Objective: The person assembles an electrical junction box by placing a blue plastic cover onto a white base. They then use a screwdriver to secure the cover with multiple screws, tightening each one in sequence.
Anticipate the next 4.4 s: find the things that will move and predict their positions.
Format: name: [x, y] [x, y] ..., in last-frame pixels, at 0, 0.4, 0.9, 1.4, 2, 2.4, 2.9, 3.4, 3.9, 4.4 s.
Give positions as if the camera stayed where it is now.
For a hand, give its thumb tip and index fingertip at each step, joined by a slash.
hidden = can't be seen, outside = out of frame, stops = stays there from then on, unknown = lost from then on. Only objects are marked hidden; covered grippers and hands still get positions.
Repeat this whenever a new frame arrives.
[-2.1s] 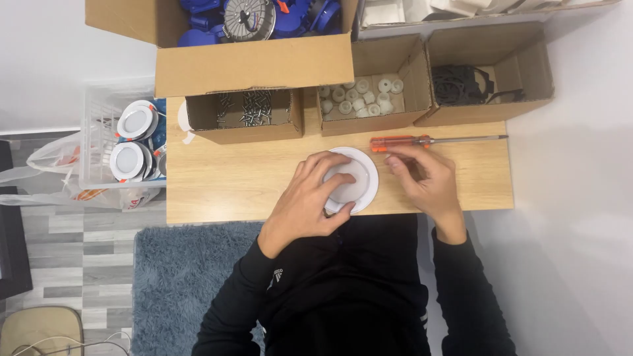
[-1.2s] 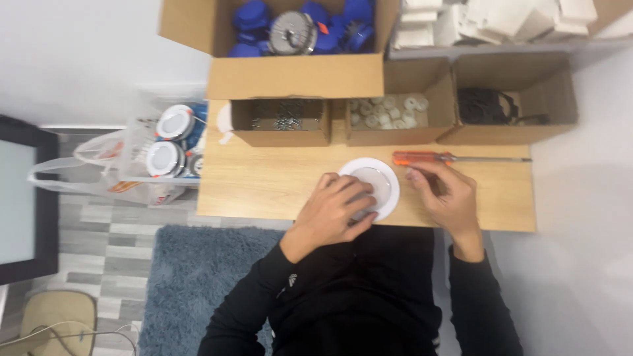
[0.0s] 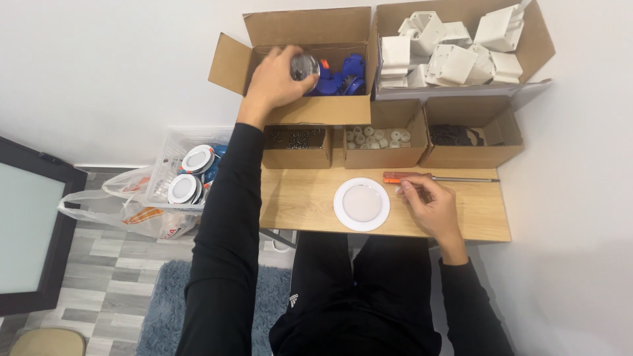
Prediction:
round metal lamp body with orange clips: [304, 68] [325, 101] [366, 189] [362, 191] [363, 192] [362, 195] [361, 197] [362, 198] [370, 204] [373, 204]
left hand: [317, 76]/[302, 54] [337, 115]/[325, 60] [364, 189]/[361, 174] [357, 188]/[358, 161] [353, 200]/[354, 178] [351, 205]/[353, 183] [350, 207]/[351, 185] [350, 211]/[349, 190] [367, 227]/[387, 183] [372, 222]/[388, 183]
right hand: [403, 186]/[399, 184] [401, 184]/[399, 179] [375, 212]/[393, 181] [381, 198]/[381, 172] [368, 210]/[371, 182] [369, 213]/[369, 185] [369, 214]/[368, 186] [368, 217]/[369, 189] [362, 214]/[369, 191] [365, 215]/[375, 193]

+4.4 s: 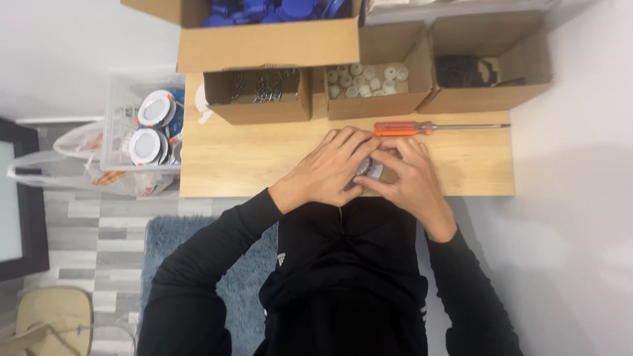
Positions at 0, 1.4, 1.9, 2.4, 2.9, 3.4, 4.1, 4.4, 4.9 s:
white round downlight trim: [362, 171] [380, 215] [373, 215] [373, 202] [267, 183] [116, 139] [132, 151] stops
round metal lamp body with orange clips: [363, 167] [366, 214] [360, 213] [354, 208] hidden hidden hidden hidden hidden
left hand: [362, 187]/[381, 141] [369, 229]/[386, 188] [363, 225]/[376, 185] [366, 265]/[352, 176] [247, 210]/[251, 165] [108, 151]/[121, 138] [131, 146]/[145, 142] [33, 63]/[33, 48] outside
right hand: [354, 181]/[366, 155] [379, 242]/[388, 164] [380, 228]/[374, 153] [387, 224]/[372, 149] [327, 215]/[334, 152] [333, 186]/[344, 138] [327, 194]/[337, 162] [318, 189]/[330, 161] [318, 190]/[328, 175]

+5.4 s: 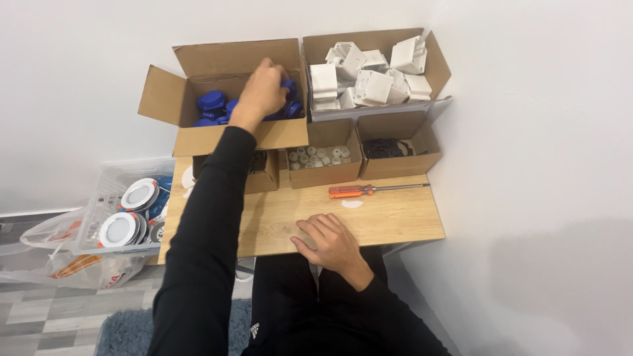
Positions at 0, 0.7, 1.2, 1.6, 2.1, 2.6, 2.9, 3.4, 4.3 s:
blue plastic socket cover: [286, 89] [295, 209] [315, 228] stops
black square gasket: hidden hidden hidden [386, 149] [414, 153] [318, 212] [307, 218] [310, 222] [314, 224]
left hand: [285, 89]/[283, 83] [298, 226]/[296, 223] [314, 245]/[317, 239] [314, 243]/[303, 226] [319, 249]/[302, 217] [314, 245]/[309, 231] [304, 233]/[304, 232] [302, 227]/[304, 226] [307, 235]/[309, 233]
right hand: [292, 238]/[299, 226] [384, 144]/[391, 143] [380, 144]/[397, 142] [388, 154]/[393, 144] [403, 153]/[405, 149] [328, 220]/[328, 203] [318, 235]/[319, 218] [322, 227]/[320, 221] [324, 230]/[322, 228]

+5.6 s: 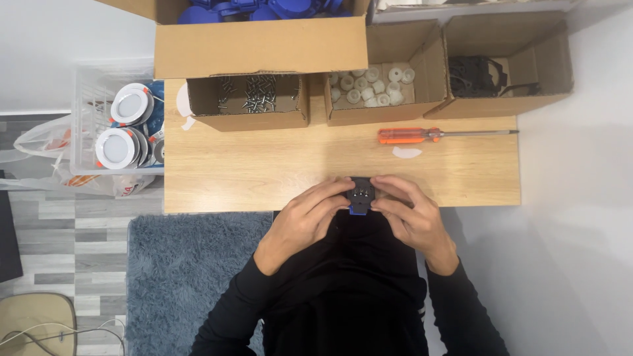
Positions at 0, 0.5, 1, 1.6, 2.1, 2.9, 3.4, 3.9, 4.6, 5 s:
blue plastic socket cover: [360, 195] [360, 195] [359, 194] [347, 197] [342, 199] [341, 197] [317, 180] [309, 180] [360, 188] [361, 187]
black square gasket: [360, 192] [360, 192] [360, 192] [350, 195] [345, 197] [345, 196] [322, 179] [312, 180] hidden hidden
white junction box base: hidden hidden hidden hidden outside [558, 65] [383, 180] [366, 182] [354, 191] [353, 192]
left hand: [347, 204]/[351, 201] [354, 222]/[352, 203] [358, 216]/[357, 173] [353, 221]/[347, 175] [353, 220]/[345, 183] [349, 219]/[340, 178] [337, 205]/[321, 155] [309, 189]/[314, 154] [371, 209]/[367, 165] [371, 207]/[369, 162]
right hand: [373, 201]/[370, 201] [370, 206]/[367, 205] [375, 204]/[372, 203] [403, 173]/[410, 150] outside [532, 114]/[628, 60] [369, 204]/[403, 163] [349, 208]/[374, 163] [349, 207]/[371, 176] [349, 207]/[370, 176]

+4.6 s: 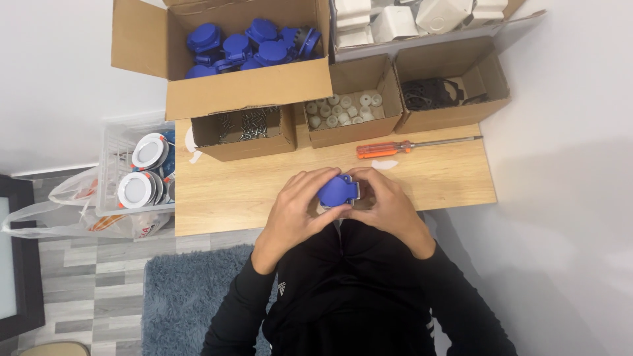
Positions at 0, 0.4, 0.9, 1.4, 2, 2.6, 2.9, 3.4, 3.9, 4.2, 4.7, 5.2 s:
blue plastic socket cover: [337, 191] [339, 191] [339, 192] [338, 194] [339, 193] [337, 193] [337, 193] [335, 196] [332, 197] [332, 200] [338, 215] [342, 228]
small white round grommet: hidden hidden hidden hidden [340, 103] [349, 98] [379, 152] [369, 191] [358, 199] [357, 200] hidden hidden
left hand: [350, 209]/[341, 170] [351, 208]/[343, 169] [348, 198]/[349, 173] [347, 200]/[347, 177] [334, 199]/[346, 174] [350, 212]/[350, 185] [349, 212]/[350, 184] [346, 216]/[343, 177] [347, 217]/[330, 176] [347, 218]/[329, 179] [350, 219]/[334, 199] [346, 225]/[346, 213]
right hand: [336, 214]/[351, 183] [336, 214]/[351, 184] [336, 211]/[350, 181] [354, 148]/[356, 132] [341, 100]/[358, 111] [345, 114]/[344, 93] [370, 163]/[374, 147] [368, 200]/[367, 184] [360, 206]/[357, 191] [359, 201]/[355, 190] [363, 193]/[355, 198] [367, 240]/[357, 180]

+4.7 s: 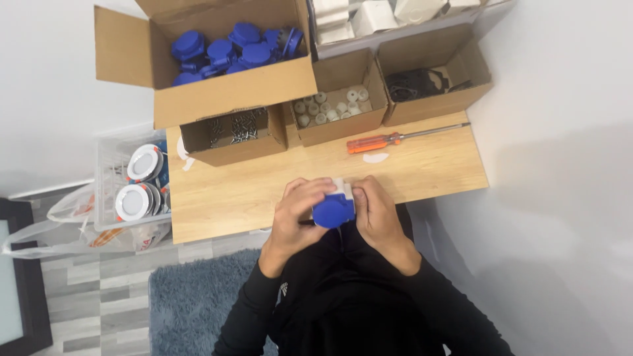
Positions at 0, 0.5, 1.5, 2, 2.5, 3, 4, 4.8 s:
blue plastic socket cover: [333, 211] [338, 223] [327, 202] [327, 190] [331, 187] [323, 189] stops
white junction box base: [337, 190] [342, 198] [325, 186] [325, 194] [331, 193] [325, 195] stops
orange-handled screwdriver: [397, 138] [397, 138] [397, 138] [398, 140] [420, 144] [495, 187] [281, 114] [266, 117]
left hand: [345, 213]/[327, 194] [341, 220]/[339, 207] [330, 200]/[325, 175] [323, 185]/[323, 174] [317, 183]/[321, 170] [281, 229]/[289, 210] [418, 282]/[416, 280] [413, 269]/[411, 271]
right hand: [356, 187]/[349, 192] [362, 232]/[350, 174] [356, 195]/[354, 160] [373, 152]/[367, 139] [398, 156]/[395, 133] [524, 228]/[628, 242] [270, 110]/[271, 93] [253, 117]/[251, 105]

